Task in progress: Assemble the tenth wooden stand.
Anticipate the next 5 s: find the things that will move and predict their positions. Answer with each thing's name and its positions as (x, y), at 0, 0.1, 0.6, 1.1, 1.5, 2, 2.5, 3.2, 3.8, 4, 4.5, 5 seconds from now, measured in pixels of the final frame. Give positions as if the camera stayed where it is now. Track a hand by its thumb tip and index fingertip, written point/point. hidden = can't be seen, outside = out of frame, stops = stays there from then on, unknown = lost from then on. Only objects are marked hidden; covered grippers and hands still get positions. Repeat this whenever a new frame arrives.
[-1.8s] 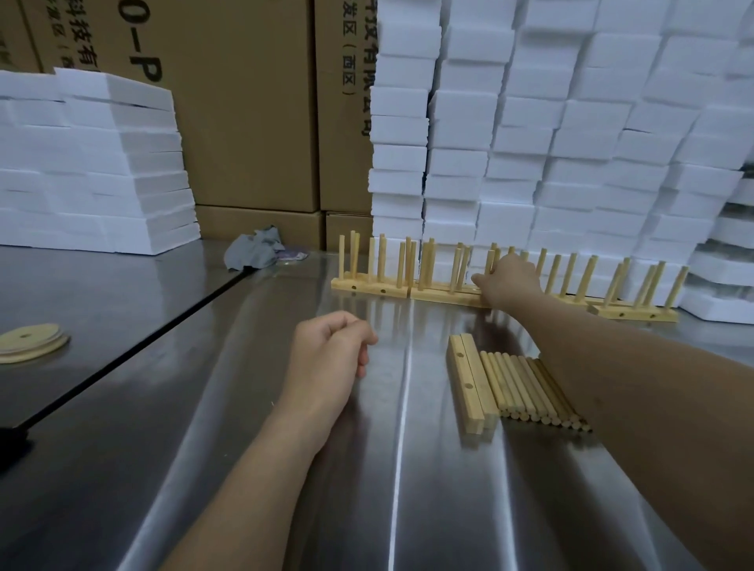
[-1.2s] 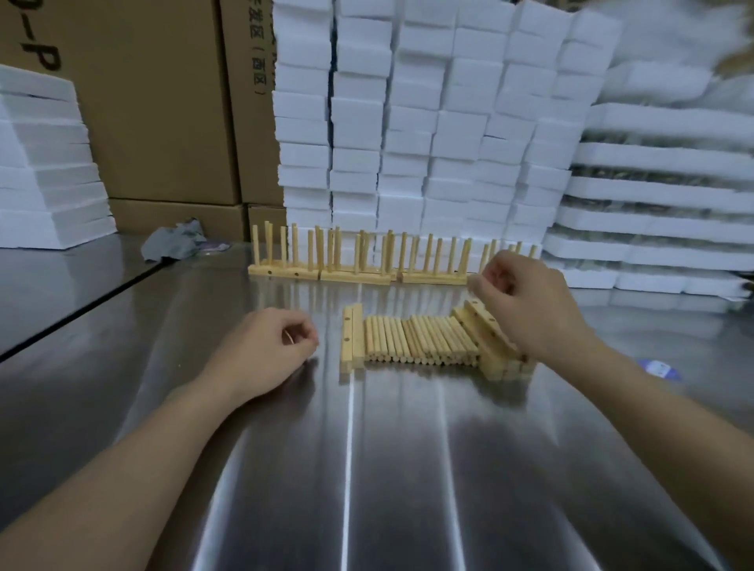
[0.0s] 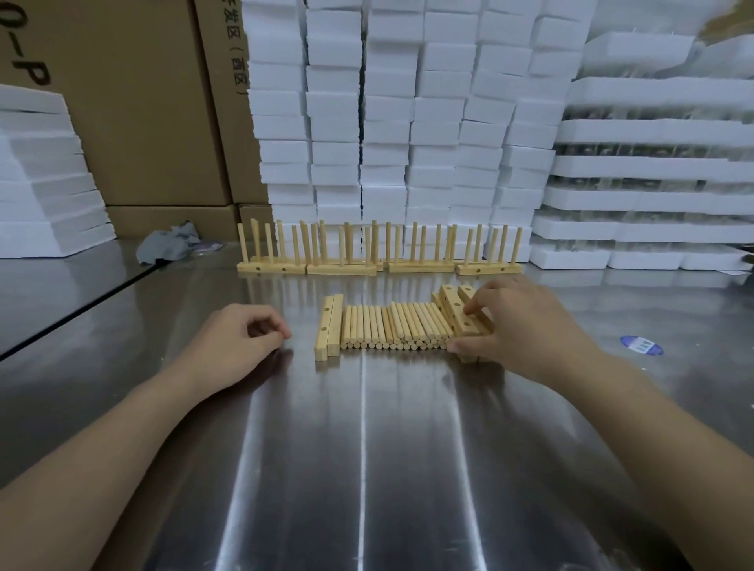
wooden base bar with holes: (457, 313) (456, 310) (396, 307) (374, 394) (374, 394) (381, 392) (376, 395) (376, 395) (407, 402) (405, 401) (406, 402) (413, 401)
wooden dowel: hidden hidden hidden hidden hidden (444, 328) (405, 288) (392, 309) (363, 356) (366, 360) stops
left hand: (278, 334)/(287, 340) (279, 334)/(288, 340) (279, 335)/(289, 341) (280, 335)/(288, 342) (285, 330)/(293, 340) (378, 392)/(361, 388) (365, 325)/(358, 292) (372, 347)/(373, 341) (389, 411)/(388, 396) (372, 412)/(380, 387) (354, 403)/(361, 392) (340, 395)/(360, 391)
right hand: (444, 341)/(464, 309) (443, 331)/(467, 314) (438, 305)/(436, 292) (422, 353)/(423, 357) (430, 338)/(427, 312) (433, 338)/(435, 327) (447, 282)/(437, 274) (409, 289)/(395, 289) (362, 335)/(353, 337) (368, 336)/(358, 337) (372, 341)/(354, 336) (378, 339)/(369, 339)

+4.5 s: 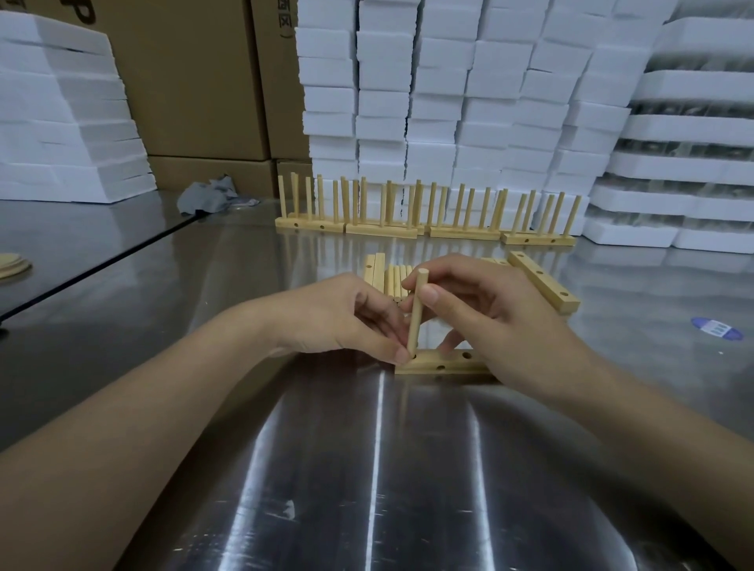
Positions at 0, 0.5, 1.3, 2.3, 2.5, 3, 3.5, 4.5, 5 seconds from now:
left hand: (402, 359)/(409, 349) (386, 350)/(406, 349) (433, 342)/(427, 337) (458, 379)/(439, 352) (462, 363)/(432, 351) (442, 344)/(419, 336) (432, 339)/(426, 338) stops
right hand: (429, 294)/(409, 288) (435, 292)/(425, 292) (416, 297)/(411, 290) (413, 300)/(437, 311) (411, 301)/(436, 314) (526, 237)/(542, 238) (522, 270)/(543, 265) (453, 303)/(436, 272) (452, 300)/(436, 288)

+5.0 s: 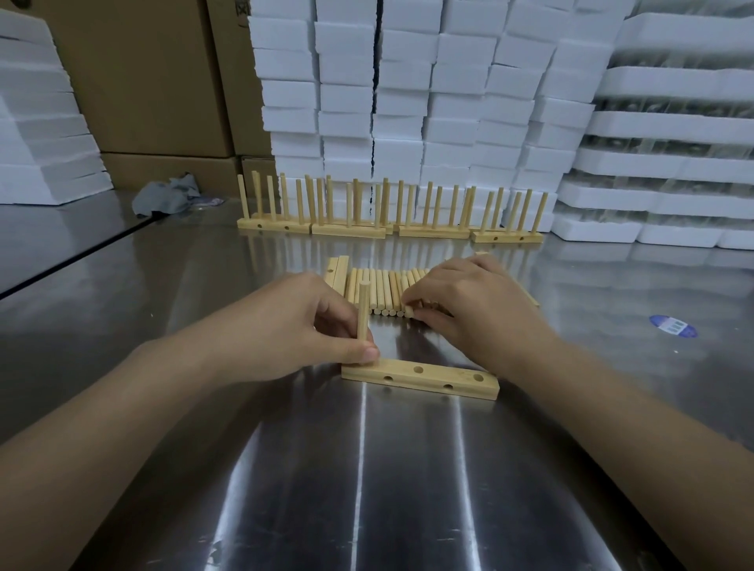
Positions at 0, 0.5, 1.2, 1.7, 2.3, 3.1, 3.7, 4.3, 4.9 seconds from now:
wooden base bar with holes: (419, 377) (419, 378) (404, 366) (404, 366) (404, 366) (404, 366) (404, 366) (386, 373) (378, 390)
wooden dowel: (363, 318) (363, 318) (343, 318) stops
wooden dowel: (408, 297) (416, 260) (404, 261) (408, 291) (406, 316) (406, 320) (408, 325) (403, 324) (398, 322)
left hand: (384, 352)/(382, 355) (381, 351)/(379, 355) (389, 306)/(392, 305) (383, 285)/(385, 291) (378, 291)/(403, 260) (373, 316)/(410, 274) (371, 318)/(414, 284) (361, 315)/(412, 282) (369, 315)/(404, 279)
right hand: (411, 306)/(396, 294) (442, 232)/(429, 228) (430, 246)/(416, 224) (408, 301)/(403, 292) (400, 308)/(397, 308) (403, 318)/(399, 315) (394, 325)/(388, 323) (374, 328)/(403, 315) (406, 300)/(389, 285)

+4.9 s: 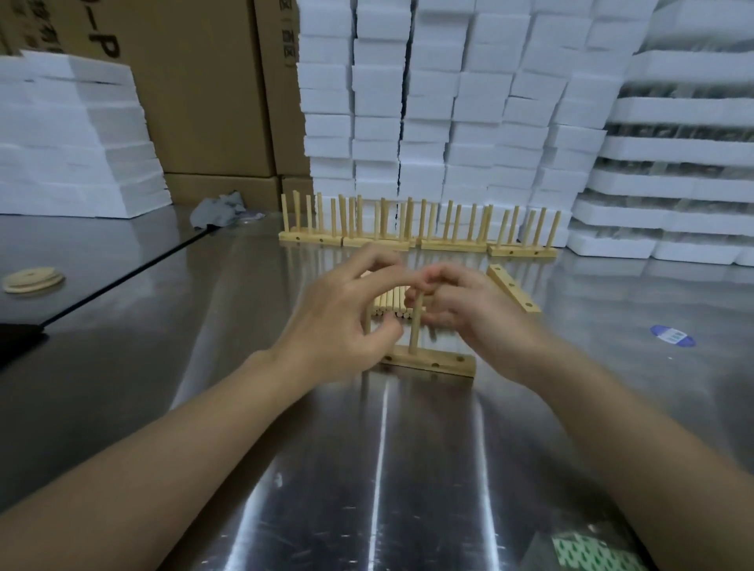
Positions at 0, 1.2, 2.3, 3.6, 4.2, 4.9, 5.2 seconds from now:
wooden base bar with holes: (417, 359) (417, 359) (417, 359) (417, 359) (417, 359) (417, 359) (428, 348)
wooden dowel: (416, 320) (400, 315) (400, 315) (400, 315) (400, 315) (400, 315) hidden
wooden dowel: hidden (408, 242) (412, 251) (451, 235) (448, 306) stops
left hand: (392, 314)/(422, 285) (362, 248)/(369, 237) (369, 254)/(371, 245) (395, 288)/(390, 252) (398, 328)/(401, 281) (394, 293)/(399, 241) (424, 321)/(449, 270)
right hand: (423, 302)/(410, 290) (438, 254)/(446, 237) (433, 269)/(434, 244) (464, 235)/(452, 234) (448, 289)/(450, 302) (443, 294)/(452, 308) (431, 320)/(445, 331)

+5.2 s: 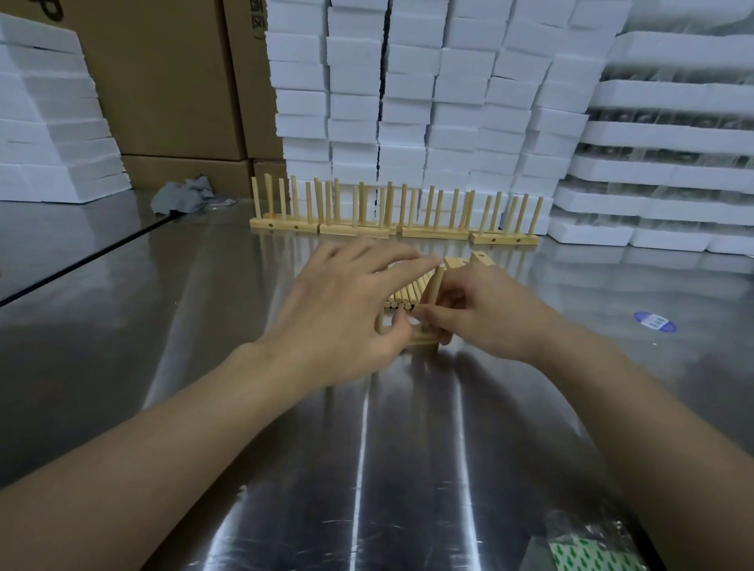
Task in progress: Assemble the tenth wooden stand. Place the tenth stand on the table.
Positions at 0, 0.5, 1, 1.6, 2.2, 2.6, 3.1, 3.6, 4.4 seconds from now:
wooden base bar with holes: (415, 338) (408, 344) (411, 343) (367, 342) (383, 225) (455, 225) (448, 249) (439, 244) (428, 239)
wooden dowel: hidden hidden hidden (320, 303) (354, 168) (429, 191) (424, 220) (414, 219) (405, 213)
wooden dowel: hidden hidden hidden (371, 299) (410, 186) (462, 196) (453, 224) (443, 220) (433, 214)
wooden dowel: (432, 297) (425, 299) (427, 300) (427, 302) (472, 211) (500, 205) (486, 231) (471, 222) (462, 217)
left hand: (407, 309)/(433, 253) (393, 301)/(426, 263) (396, 297)/(427, 274) (256, 215)/(280, 199) (289, 252)/(307, 258) (294, 259)/(314, 262) (287, 262)/(309, 266) (287, 264)/(311, 262) (291, 267)/(313, 264)
right hand: (414, 309)/(429, 320) (405, 317)/(419, 323) (410, 295)/(419, 319) (401, 321)/(407, 328) (421, 250)/(434, 248) (475, 233)/(488, 234) (468, 252)/(484, 249) (461, 244)/(468, 241) (452, 237)/(459, 235)

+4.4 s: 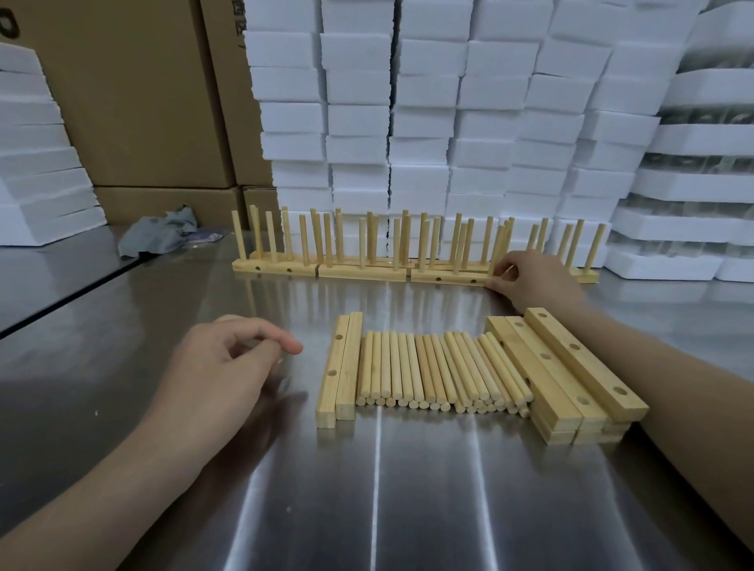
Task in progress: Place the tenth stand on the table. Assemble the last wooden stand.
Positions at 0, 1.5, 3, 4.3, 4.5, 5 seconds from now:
wooden base bar with holes: (455, 278) (464, 291) stops
wooden dowel: (497, 250) (512, 260) stops
wooden base bar with holes: (584, 361) (507, 321) (417, 486) stops
wooden dowel: hidden hidden hidden (502, 403) (500, 398) (485, 340)
left hand: (272, 343)/(302, 343) (284, 341)/(307, 354) (281, 346)/(304, 356) (282, 347)/(306, 359) (282, 348)/(306, 360) (297, 335)/(322, 336)
right hand: (487, 277)/(496, 274) (541, 341)/(558, 352) (473, 407)/(462, 352) (469, 446)/(461, 385) (495, 440)/(482, 380) (548, 324)/(542, 306)

